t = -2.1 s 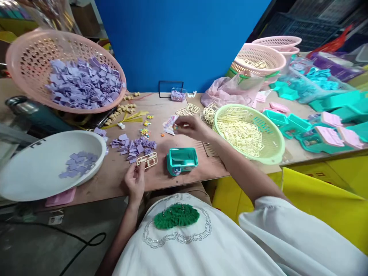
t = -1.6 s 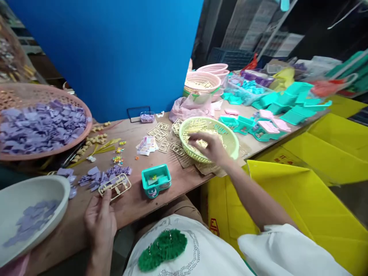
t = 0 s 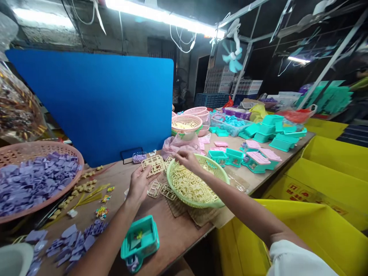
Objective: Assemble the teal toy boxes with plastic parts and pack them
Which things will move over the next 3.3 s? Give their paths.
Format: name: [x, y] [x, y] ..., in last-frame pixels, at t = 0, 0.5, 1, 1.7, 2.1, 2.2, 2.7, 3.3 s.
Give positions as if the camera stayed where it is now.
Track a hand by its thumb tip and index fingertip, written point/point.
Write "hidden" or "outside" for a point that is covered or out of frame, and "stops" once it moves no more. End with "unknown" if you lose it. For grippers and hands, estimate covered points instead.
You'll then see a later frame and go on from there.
cream plastic part frames: [153, 165] [134, 173] [135, 176] [135, 177] [142, 183] [138, 189] [138, 201] [139, 229]
left hand: [155, 163]/[152, 164] [135, 169]/[132, 166] [135, 170]/[133, 169] [132, 174]/[131, 173] [131, 184]/[132, 184] [124, 188]/[130, 188] [124, 235]/[120, 214] [137, 255]/[122, 220]

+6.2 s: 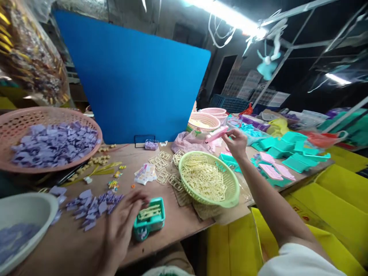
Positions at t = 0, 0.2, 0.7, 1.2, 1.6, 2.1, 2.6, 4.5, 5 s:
teal toy box: [149, 218] [149, 218] [149, 218] [149, 216] [146, 216] [150, 217] [150, 214] [257, 184] [257, 184]
pink toy box lid: [217, 134] [183, 163] [148, 196] [158, 182] [150, 209] [150, 210] [150, 207] [262, 178] [262, 178]
teal toy box: [229, 160] [229, 160] [229, 160] [229, 160] [229, 160] [229, 160] [229, 160] [229, 160] [223, 153]
teal toy box: [245, 167] [245, 167] [245, 167] [245, 167] [245, 167] [245, 167] [245, 167] [245, 167] [236, 162]
left hand: [138, 203]/[138, 194] [157, 180]/[166, 183] [139, 197]/[138, 183] [150, 225]/[136, 195] [149, 229]/[141, 198] [149, 230]/[141, 200] [149, 230]/[140, 201] unknown
right hand: [221, 135]/[225, 138] [189, 162]/[192, 165] [146, 218]/[139, 184] [148, 207]/[149, 173] [148, 227]/[138, 202] [147, 228]/[137, 204] [138, 229]/[135, 195] [229, 161]/[229, 156] [226, 154]/[228, 151]

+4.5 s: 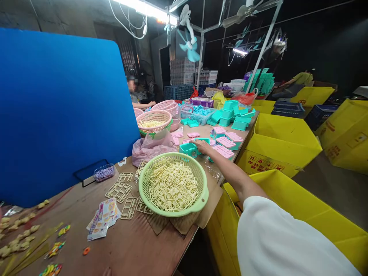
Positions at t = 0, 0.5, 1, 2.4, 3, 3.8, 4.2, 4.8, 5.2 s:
teal toy box: [188, 150] [183, 146] hidden outside outside outside outside stops
teal toy box: [202, 143] [197, 148] hidden [130, 247] [130, 241] stops
clear tray of small purple pins: [105, 173] [105, 173] [105, 173] [105, 173] [105, 173] [105, 173] [105, 175] [52, 253] outside

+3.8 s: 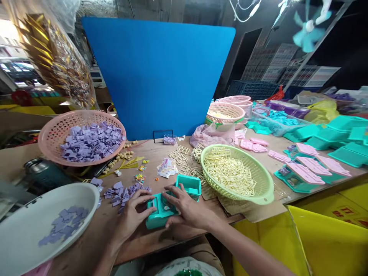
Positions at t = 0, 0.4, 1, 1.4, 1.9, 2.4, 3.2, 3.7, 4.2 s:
clear tray of small purple pins: [170, 140] [170, 142] [150, 168] [126, 230] [114, 261] [108, 262] [106, 269] [102, 271] outside
left hand: [155, 206]/[154, 199] [139, 211]/[140, 203] [134, 182]/[139, 176] [110, 253]/[116, 250] outside outside outside outside/[87, 269] outside/[78, 274]
right hand: [165, 228]/[160, 193] [170, 143]/[171, 139] [158, 171]/[159, 174] [134, 263]/[129, 262] outside outside outside outside outside

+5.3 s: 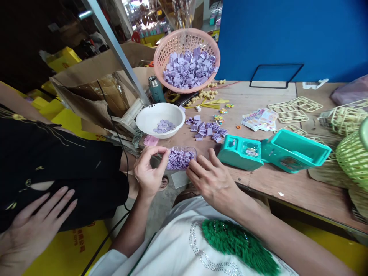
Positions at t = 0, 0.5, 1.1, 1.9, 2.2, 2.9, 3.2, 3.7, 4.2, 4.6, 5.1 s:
clear tray of small purple pins: [180, 159] [179, 159] [179, 160] [178, 161] [178, 161] [179, 162] [180, 161] [180, 161] [193, 153] [288, 82] [255, 89]
left hand: [168, 151]/[167, 151] [166, 152]/[168, 148] [166, 148]/[165, 145] [156, 152]/[157, 148] [162, 153]/[157, 150] [166, 156]/[166, 156] [167, 156]/[167, 156] [174, 156]/[178, 156] [164, 145]/[165, 141] [195, 145]/[198, 142] [197, 144]/[198, 142]
right hand: [188, 171]/[188, 174] [187, 173]/[188, 176] [186, 172]/[186, 175] [185, 174]/[185, 176] [184, 174]/[184, 177] [185, 174]/[184, 176] [186, 173]/[185, 176] [187, 173]/[186, 175] [207, 166]/[204, 170] [310, 85]/[307, 94] [270, 81]/[271, 78]

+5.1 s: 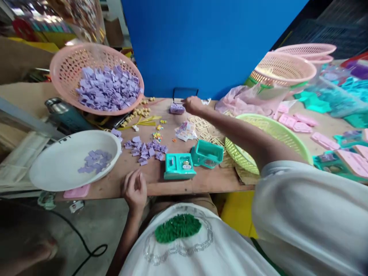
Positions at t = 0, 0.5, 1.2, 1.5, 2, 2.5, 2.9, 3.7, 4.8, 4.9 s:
purple plastic toy part: hidden hidden hidden hidden [118, 134] [147, 158] [159, 164] [165, 162] [167, 166] [167, 168]
left hand: [141, 174]/[142, 170] [163, 173]/[155, 158] [138, 175]/[140, 167] [137, 174]/[139, 166] [138, 172]/[140, 166] [138, 167]/[145, 157] [162, 167]/[156, 153] [160, 166]/[161, 162] [162, 171]/[164, 162] [164, 172]/[167, 164]
right hand: [183, 105]/[183, 101] [201, 159]/[191, 158] [132, 94]/[134, 96] [119, 112]/[116, 116] [121, 134]/[120, 133] [151, 156]/[153, 154] [173, 178]/[170, 162] [171, 177]/[169, 160] [179, 170]/[171, 165] [179, 178]/[169, 165]

